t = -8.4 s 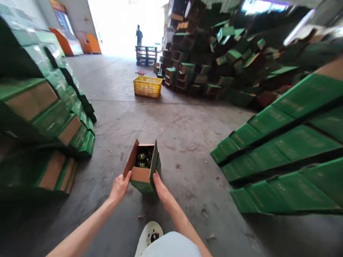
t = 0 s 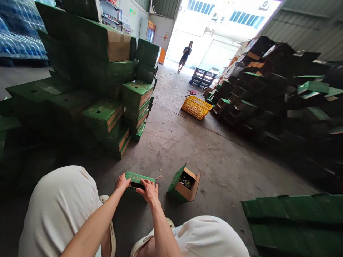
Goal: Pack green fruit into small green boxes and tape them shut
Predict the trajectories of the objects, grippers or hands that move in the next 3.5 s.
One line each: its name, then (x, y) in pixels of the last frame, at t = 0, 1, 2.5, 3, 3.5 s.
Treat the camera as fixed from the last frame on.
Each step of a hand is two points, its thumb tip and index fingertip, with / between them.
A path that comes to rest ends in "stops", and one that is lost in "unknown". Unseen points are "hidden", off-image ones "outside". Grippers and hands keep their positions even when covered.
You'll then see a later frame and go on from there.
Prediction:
small green fruit box: (139, 183) (137, 187) hidden (153, 200) (155, 199)
left hand: (131, 179)/(128, 174) (130, 192)/(139, 180) unknown
right hand: (138, 187)/(139, 180) (140, 202)/(141, 178) unknown

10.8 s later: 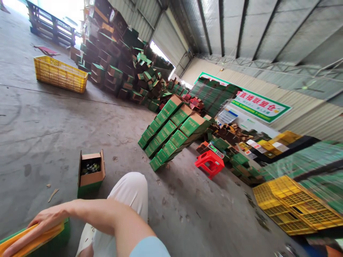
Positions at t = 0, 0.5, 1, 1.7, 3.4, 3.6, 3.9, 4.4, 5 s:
small green fruit box: hidden (22, 235) (10, 239) (10, 239) (23, 228) (23, 229) (21, 231) (31, 225) (21, 231)
yellow tape dispenser: hidden (17, 233) (22, 225) (10, 232) (11, 229) (6, 232) (58, 204) (64, 205) (61, 205)

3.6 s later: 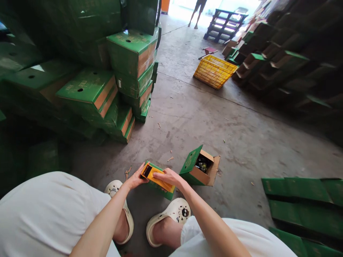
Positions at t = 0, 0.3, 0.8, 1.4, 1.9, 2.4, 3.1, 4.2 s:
yellow tape dispenser: (157, 177) (179, 190) (179, 192) (177, 189) (189, 187) (204, 196) (202, 198) (185, 187)
left hand: (149, 182)/(149, 164) (148, 181)/(150, 165) (149, 186)/(155, 167) (152, 191)/(163, 170) (153, 186)/(161, 166) (153, 186)/(161, 167) (159, 193)/(173, 176) (153, 186)/(161, 166)
right hand: (152, 175)/(160, 182) (170, 185)/(182, 192) (172, 188)/(184, 194) (169, 188)/(180, 191) (185, 187)/(193, 190) (197, 192)/(206, 195) (197, 198)/(205, 202) (182, 187)/(186, 187)

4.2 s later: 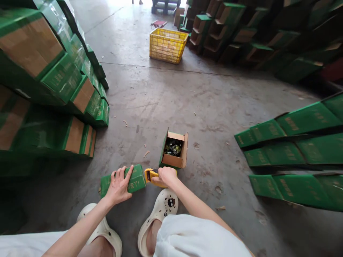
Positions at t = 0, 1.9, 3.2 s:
small green fruit box: (123, 183) (121, 178) (112, 171)
yellow tape dispenser: (159, 176) (154, 189) (137, 183)
left hand: (128, 189)/(131, 165) (105, 165)/(106, 167) (116, 186)/(112, 160)
right hand: (155, 178)/(161, 175) (151, 189)/(159, 193) (133, 181)/(142, 188)

